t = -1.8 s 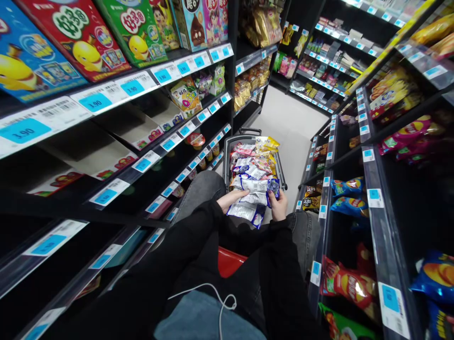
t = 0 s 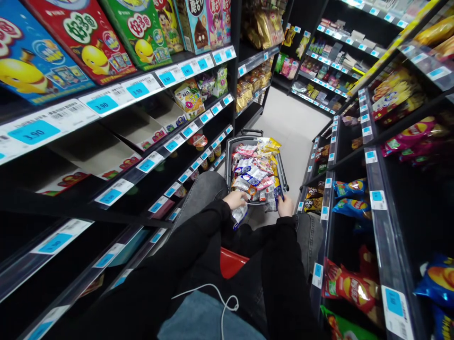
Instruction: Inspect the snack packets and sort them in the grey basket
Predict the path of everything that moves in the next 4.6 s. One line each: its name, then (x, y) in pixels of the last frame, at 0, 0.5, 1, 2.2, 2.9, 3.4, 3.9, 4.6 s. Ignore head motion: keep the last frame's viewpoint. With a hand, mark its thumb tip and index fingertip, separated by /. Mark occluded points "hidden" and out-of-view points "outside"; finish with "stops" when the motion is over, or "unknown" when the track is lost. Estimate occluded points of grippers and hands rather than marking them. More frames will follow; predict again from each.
purple and white candy packet: (239, 212) (251, 205) (256, 193) (255, 196) (258, 199) stops
left hand: (245, 205)/(247, 202) (252, 197)/(248, 184) (255, 197)/(252, 173) (254, 195)/(255, 191) (252, 193)/(253, 191) (252, 189)/(253, 184) (253, 195)/(255, 185) (250, 194)/(250, 190)
right hand: (280, 195)/(278, 194) (275, 191)/(276, 190) (266, 193)/(271, 184) (265, 194)/(264, 197) (271, 194)/(270, 194) (276, 194)/(272, 191) (268, 198)/(268, 191) (272, 196)/(269, 191)

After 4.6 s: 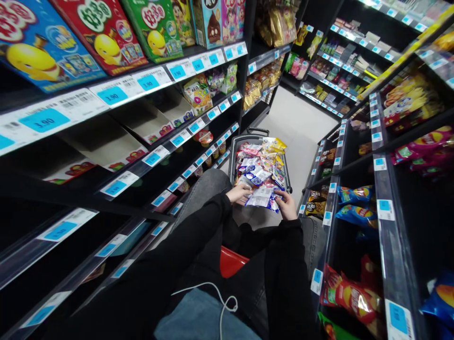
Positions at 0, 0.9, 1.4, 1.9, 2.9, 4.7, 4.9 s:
purple and white candy packet: (262, 196) (264, 168) stops
purple and white candy packet: hidden hidden hidden (165, 119) (256, 201) (255, 208) (253, 209)
right hand: (276, 198)/(273, 192) (266, 194)/(265, 193) (265, 191)/(265, 190) (263, 187)/(261, 187) (264, 204)/(264, 189) (260, 212)/(261, 203) (259, 211)/(260, 203)

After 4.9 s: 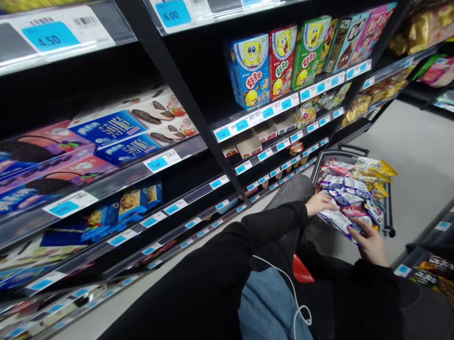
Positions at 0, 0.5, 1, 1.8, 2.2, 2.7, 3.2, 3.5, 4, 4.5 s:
purple and white candy packet: (340, 221) (349, 216) (345, 219) (341, 212) (345, 211) (350, 216) (348, 211) (350, 213) (345, 206) (345, 205)
left hand: (342, 208)/(333, 211) (342, 209)/(345, 206) (337, 203)/(336, 203) (334, 197)/(331, 199) (337, 205)/(335, 202) (344, 206)/(337, 206) (342, 205)/(338, 192) (345, 199)/(344, 197) (338, 191)/(333, 193) (336, 189)/(333, 191)
right hand: (348, 227)/(349, 220) (360, 223)/(360, 212) (354, 230)/(356, 217) (353, 222)/(352, 214) (362, 219)/(357, 220) (364, 221)/(367, 229) (366, 217)/(367, 218) (373, 217)/(381, 209) (366, 226)/(370, 212) (359, 221)/(365, 212)

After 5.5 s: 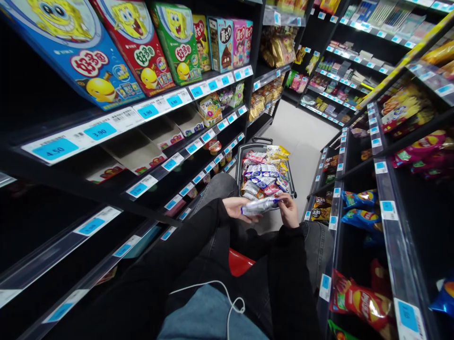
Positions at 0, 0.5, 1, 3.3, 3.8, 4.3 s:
left hand: (254, 205)/(260, 209) (260, 214)/(262, 208) (259, 204)/(260, 198) (257, 201)/(259, 189) (257, 202)/(256, 197) (256, 195)/(253, 192)
right hand: (278, 202)/(278, 203) (276, 201)/(275, 199) (282, 196)/(284, 199) (276, 200)/(276, 190) (269, 204)/(270, 201) (272, 201)/(269, 199)

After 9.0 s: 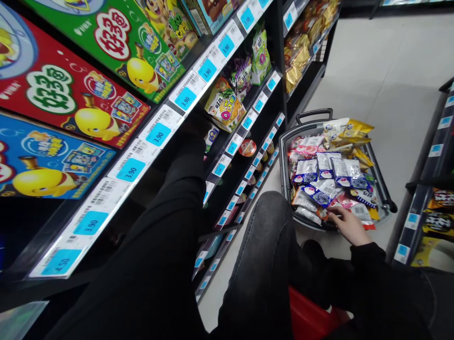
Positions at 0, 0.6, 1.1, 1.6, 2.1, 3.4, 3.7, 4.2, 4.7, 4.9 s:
purple and white candy packet: hidden hidden (218, 177) (368, 266) (351, 276) (343, 264) (353, 275) (356, 282) (356, 274) (362, 270)
right hand: (328, 212)/(326, 210) (329, 210)/(326, 208) (336, 213)/(332, 209) (395, 282)/(388, 241) (374, 305)/(376, 272) (377, 280)/(374, 254) (387, 289)/(384, 271) (419, 294)/(396, 269) (382, 273)/(381, 257) (397, 268)/(393, 255)

